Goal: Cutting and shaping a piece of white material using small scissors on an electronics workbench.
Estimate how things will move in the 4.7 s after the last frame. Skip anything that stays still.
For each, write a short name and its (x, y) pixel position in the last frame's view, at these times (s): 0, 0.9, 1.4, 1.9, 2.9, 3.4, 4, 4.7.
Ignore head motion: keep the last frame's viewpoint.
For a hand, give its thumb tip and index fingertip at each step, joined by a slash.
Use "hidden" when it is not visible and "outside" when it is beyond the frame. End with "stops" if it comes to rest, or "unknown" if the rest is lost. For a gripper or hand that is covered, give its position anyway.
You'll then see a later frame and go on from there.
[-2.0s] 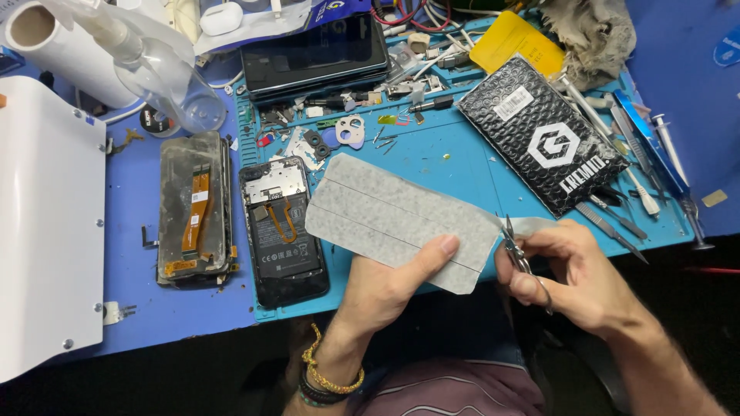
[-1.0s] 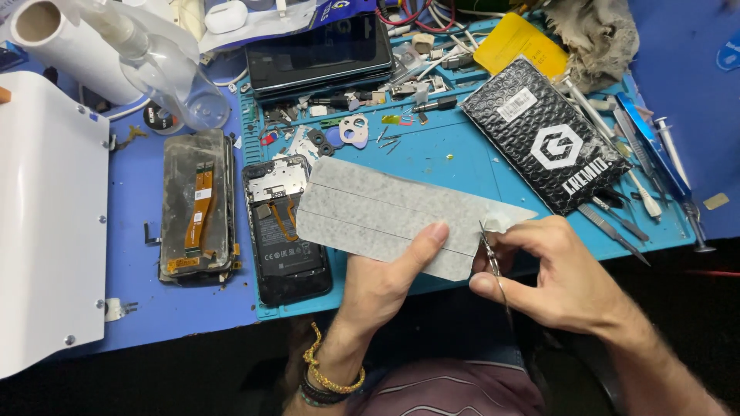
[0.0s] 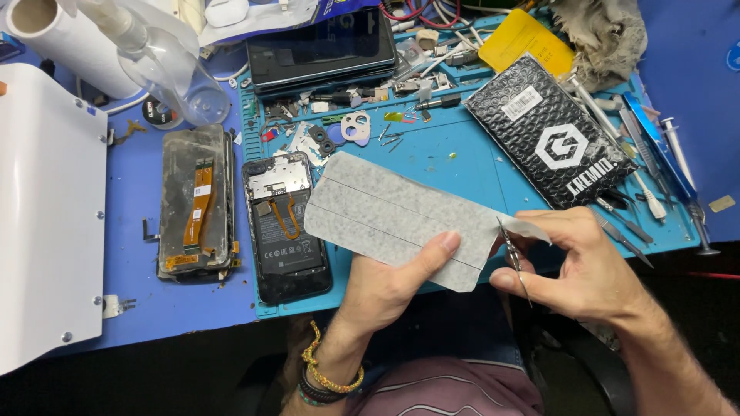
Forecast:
small metal scissors: (513, 255) (518, 255) (525, 263) (516, 256) (530, 266) (519, 254) (529, 264) (528, 219)
left hand: (449, 240)/(438, 219) (452, 243)/(440, 228) (455, 247)/(448, 235) (455, 248)/(450, 237) (444, 248)/(440, 239) (447, 245)/(439, 221) (451, 250)/(442, 229) (429, 239)/(414, 208)
right hand: (488, 273)/(526, 272) (499, 285)/(517, 268) (508, 291)/(516, 274) (493, 286)/(509, 230) (529, 300)/(515, 289) (500, 286)/(507, 264) (513, 293)/(528, 271) (519, 245)/(511, 208)

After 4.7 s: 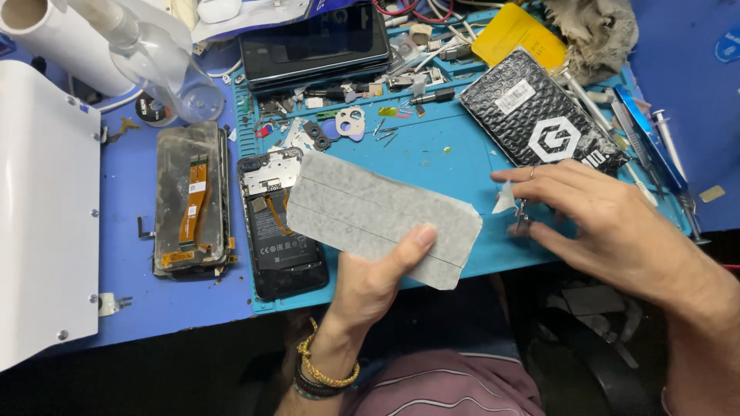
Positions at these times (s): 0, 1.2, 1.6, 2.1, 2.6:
small metal scissors: (521, 213) hidden hidden hidden (512, 253)
left hand: (424, 234)/(410, 203) (415, 222)/(397, 189) (415, 225)/(393, 186) (417, 227)/(406, 198) (424, 231)/(408, 195)
right hand: (513, 239)/(505, 202) (480, 212)/(470, 201) (505, 197)/(490, 181) (502, 238)/(476, 213) (520, 209)/(514, 214)

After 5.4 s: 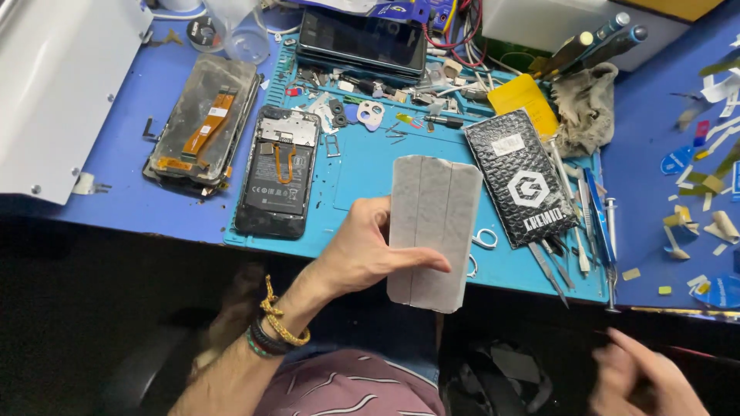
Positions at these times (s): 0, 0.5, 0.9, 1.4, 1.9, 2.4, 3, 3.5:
white-grey sheet with cut corners: (434, 233) (411, 221) (393, 200) (395, 224) (378, 222) (385, 229) stops
small metal scissors: (479, 247) (455, 240) (440, 235) (476, 211) (432, 213) (423, 210) (423, 215) (421, 217)
left hand: (442, 266)/(432, 234) (416, 259)/(401, 172) (392, 196)/(395, 196) (412, 214)/(392, 173) (400, 200)/(380, 172) (408, 212)/(415, 180) (409, 218)/(418, 187) (407, 217)/(418, 188)

